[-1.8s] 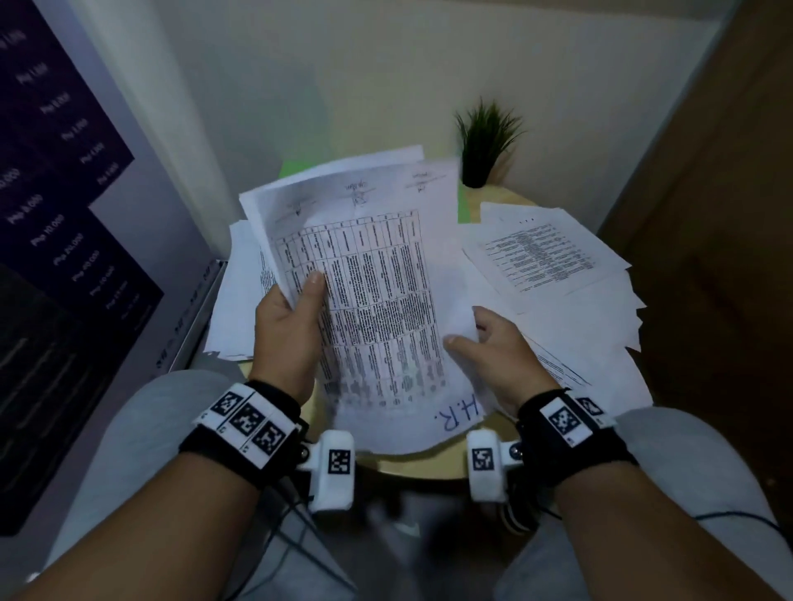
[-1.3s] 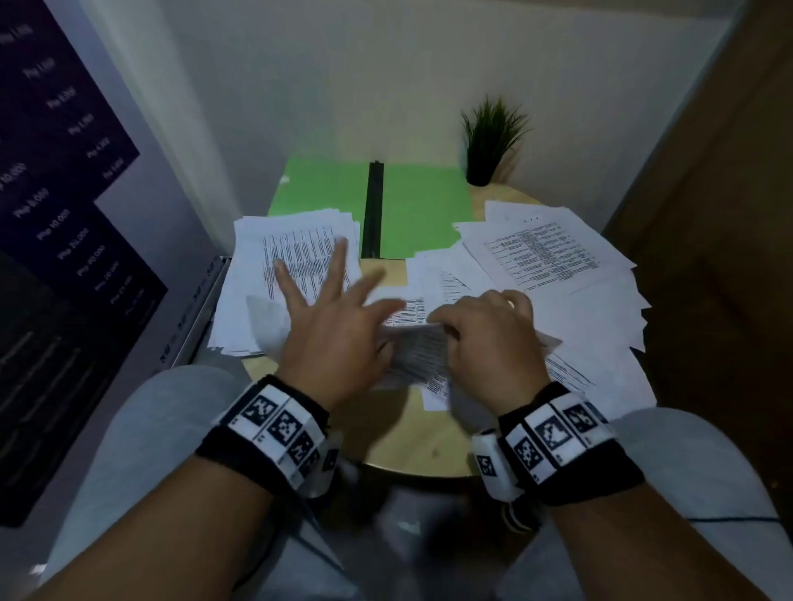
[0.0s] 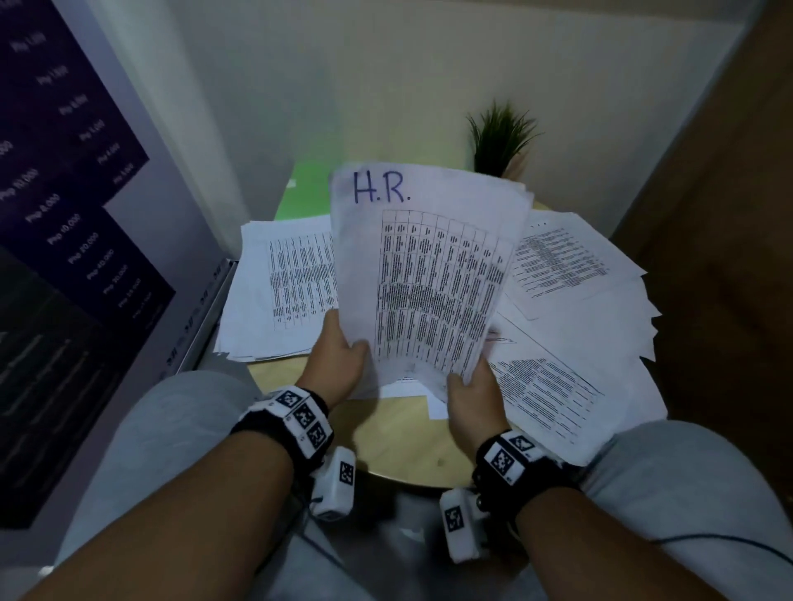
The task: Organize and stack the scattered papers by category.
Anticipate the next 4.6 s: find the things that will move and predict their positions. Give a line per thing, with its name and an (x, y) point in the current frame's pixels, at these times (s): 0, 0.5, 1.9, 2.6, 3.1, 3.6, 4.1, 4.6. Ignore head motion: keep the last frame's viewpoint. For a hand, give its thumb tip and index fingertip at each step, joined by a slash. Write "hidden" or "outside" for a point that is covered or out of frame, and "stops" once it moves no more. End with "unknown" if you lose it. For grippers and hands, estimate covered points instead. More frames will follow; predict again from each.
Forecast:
bundle of sheets marked H.R. in blue: (428, 283) (322, 244) (308, 260) stops
printed table sheet: (560, 260) (560, 260) (556, 244) (474, 208) (402, 273) (398, 265) (384, 259) hidden
sheet marked IT Logs: hidden hidden hidden (559, 275) (559, 275) (549, 286) (486, 251) (434, 312)
left hand: (362, 338)/(358, 312) (261, 289)/(261, 275) (353, 322)/(364, 319) (331, 267)/(364, 290) (355, 327)/(359, 324) (352, 317)/(354, 320) (347, 312)/(356, 311) (365, 301)/(374, 299)
right hand: (454, 372)/(450, 352) (448, 402)/(446, 414) (520, 314)/(544, 289) (474, 300)/(458, 304) (471, 309)/(461, 310) (528, 328)/(537, 310) (514, 262)/(498, 250) (484, 320)/(480, 310)

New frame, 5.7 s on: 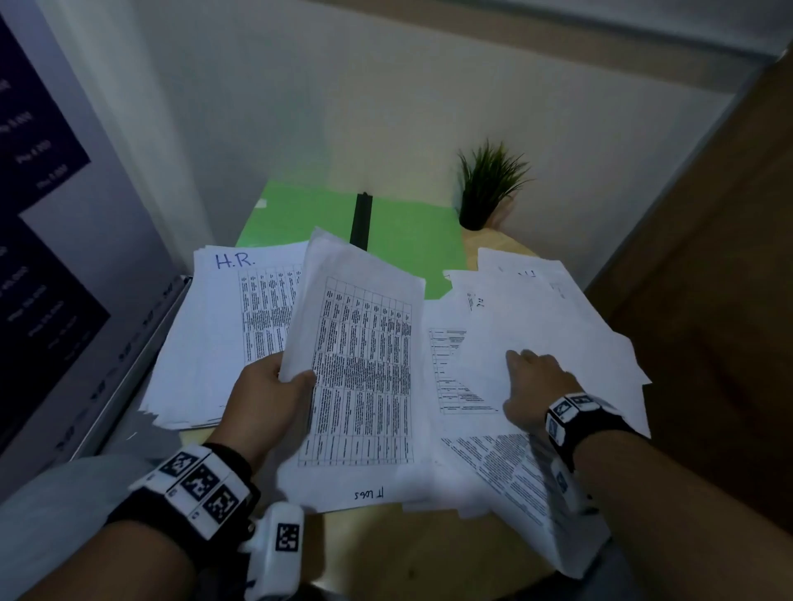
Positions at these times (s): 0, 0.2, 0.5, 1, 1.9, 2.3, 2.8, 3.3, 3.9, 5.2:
sheet marked IT Logs: (362, 375) (368, 377) (371, 373) (366, 371) (350, 472) hidden hidden hidden hidden hidden
sheet marked HR in black: (545, 341) (545, 341) (545, 341) (547, 339) (466, 452) (442, 436) (421, 386) (403, 345) (258, 316) (268, 332)
printed table sheet: hidden hidden hidden hidden hidden hidden hidden (542, 348) (542, 348) (518, 340)
left hand: (308, 369)/(312, 371) (311, 370)/(313, 375) (313, 370)/(313, 378) (309, 367)/(311, 373) (339, 416)/(361, 410) (365, 400)/(371, 394) (337, 391)/(342, 360) (305, 396)/(317, 385) (179, 359)/(187, 352) (339, 392)/(349, 394)
right hand: (516, 399)/(513, 376) (520, 384)/(513, 371) (500, 387)/(510, 369) (520, 363)/(516, 369) (509, 400)/(502, 390) (505, 383)/(501, 360) (474, 412)/(484, 384) (447, 449)/(435, 442) (550, 419)/(542, 419) (525, 361)/(506, 353)

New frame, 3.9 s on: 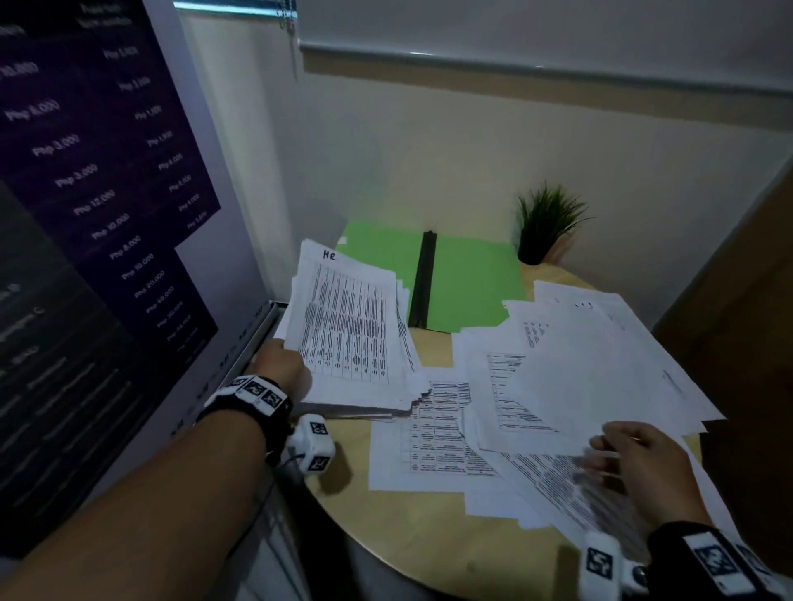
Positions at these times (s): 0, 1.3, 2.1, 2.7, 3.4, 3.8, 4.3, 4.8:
sheet marked HR in black: (347, 328) (380, 327) stops
printed table sheet: (595, 372) (575, 362) (559, 356) (388, 366) (375, 374) (380, 339) (455, 297) hidden
printed table sheet: (511, 390) (511, 390) (511, 390) (511, 390) (493, 384) (512, 348) (524, 332) (470, 392)
left hand: (284, 360)/(289, 356) (412, 394)/(420, 396) (418, 358)/(451, 433) (373, 346)/(368, 312) (368, 341)/(372, 354) (391, 336)/(403, 332) (495, 409)/(489, 331) (425, 359)/(437, 360)
right hand: (608, 437)/(600, 437) (581, 378)/(563, 370) (569, 368)/(557, 340) (478, 454)/(493, 410) (503, 378)/(497, 388) (616, 320)/(604, 309) (537, 343)/(535, 311) (514, 357)/(506, 353)

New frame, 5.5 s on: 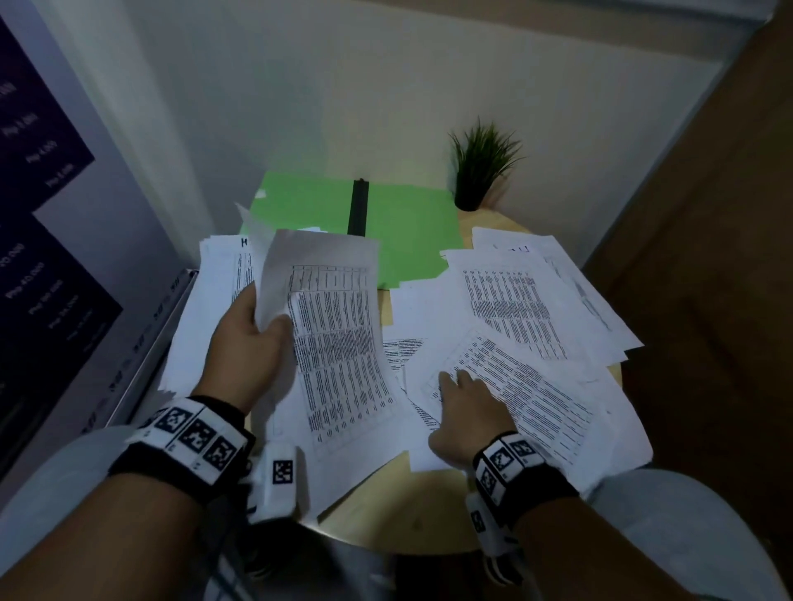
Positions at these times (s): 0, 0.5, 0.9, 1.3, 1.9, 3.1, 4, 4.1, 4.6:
printed table sheet: (337, 359) (355, 339) hidden hidden hidden hidden hidden hidden hidden
printed table sheet with creased corner: (527, 397) (463, 333) (397, 345) (408, 354) (400, 335) (255, 293) (234, 333) stops
printed table sheet: (514, 310) (514, 310) (514, 310) (514, 310) (514, 310) (514, 310) (493, 288) (456, 271) (329, 341)
left hand: (279, 317)/(290, 295) (303, 303)/(319, 327) (381, 337)/(385, 306) (356, 321)/(345, 314) (340, 323)/(340, 288) (196, 324)/(197, 304) (351, 358)/(364, 358) (353, 339)/(362, 335) (294, 341)/(310, 344)
right hand: (445, 433)/(445, 382) (475, 324)/(463, 342) (421, 315)/(398, 287) (466, 317)/(466, 305) (470, 331)/(479, 296) (499, 382)/(487, 377) (513, 351)/(506, 323) (487, 360)/(473, 318) (394, 468)/(378, 404)

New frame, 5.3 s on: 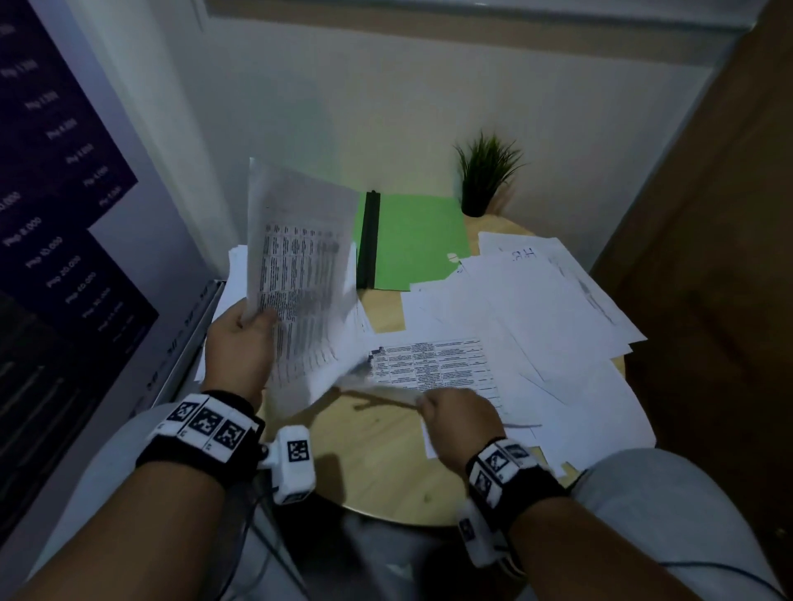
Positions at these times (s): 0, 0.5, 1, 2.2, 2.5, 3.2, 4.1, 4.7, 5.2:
printed table sheet: (301, 291) (312, 275) (396, 303) hidden hidden hidden hidden hidden hidden
printed table sheet: (434, 372) (476, 280) (404, 312) (350, 340) (388, 328) (334, 362) hidden hidden hidden
sheet marked H.R. in blue: (440, 310) (440, 310) (440, 310) (475, 206) (478, 322) (405, 359) (425, 300) (442, 312) (422, 303)
left hand: (270, 309)/(281, 312) (289, 297)/(302, 298) (366, 323)/(380, 322) (303, 318)/(308, 326) (330, 313)/(343, 309) (307, 319)/(320, 324) (344, 298)/(340, 278) (353, 332)/(352, 302) (355, 348)/(351, 327)
right hand: (421, 393)/(428, 417) (525, 307)/(511, 335) (394, 368)/(376, 324) (553, 265)/(541, 251) (503, 350)/(492, 344) (471, 374)/(455, 358) (478, 311)/(472, 307) (480, 343)/(485, 311) (460, 361)/(457, 343)

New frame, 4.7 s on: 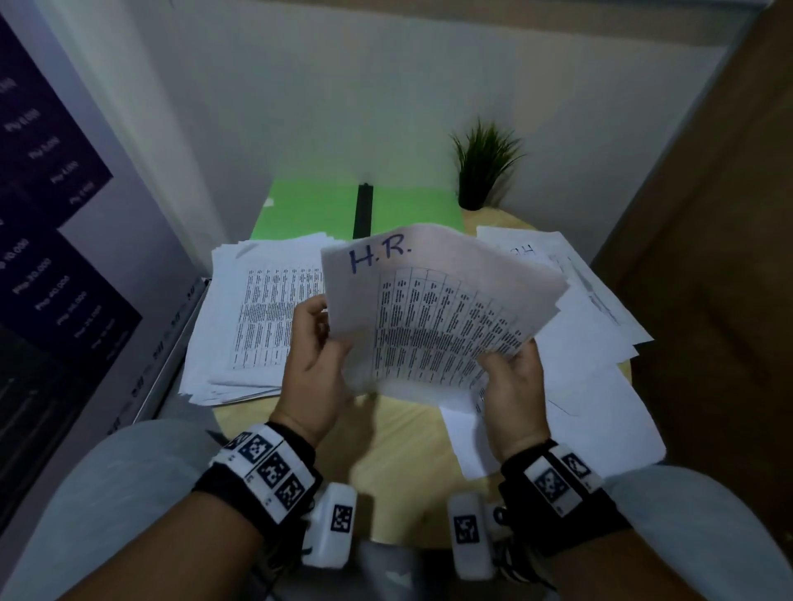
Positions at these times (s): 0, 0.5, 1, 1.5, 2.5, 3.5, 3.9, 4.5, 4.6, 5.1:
sheet marked H.R. in blue: (440, 322) (418, 310) (300, 284) (290, 311) (260, 303) stops
sheet marked H.R. in blue: (576, 325) (576, 325) (576, 325) (576, 325) (419, 382) (310, 354) (306, 360) hidden hidden hidden
sheet marked Task List: (477, 319) (477, 319) (477, 319) (477, 319) (477, 319) (507, 308) (449, 304) (398, 375) (389, 372) (367, 371)
left hand: (343, 347)/(341, 313) (347, 359)/(342, 337) (223, 318)/(236, 300) (221, 320)/(205, 297) (357, 342)/(351, 333) (303, 338)/(313, 333) (296, 338)/(305, 343) (340, 340)/(358, 340) (321, 316)/(350, 332) (334, 345)/(332, 349)
right hand: (482, 355)/(487, 320) (459, 371)/(457, 351) (508, 379)/(502, 381) (521, 352)/(545, 320) (470, 384)/(449, 357) (522, 362)/(512, 359) (486, 328)/(474, 346) (450, 379)/(441, 373) (439, 379)/(435, 378) (505, 392)/(525, 362)

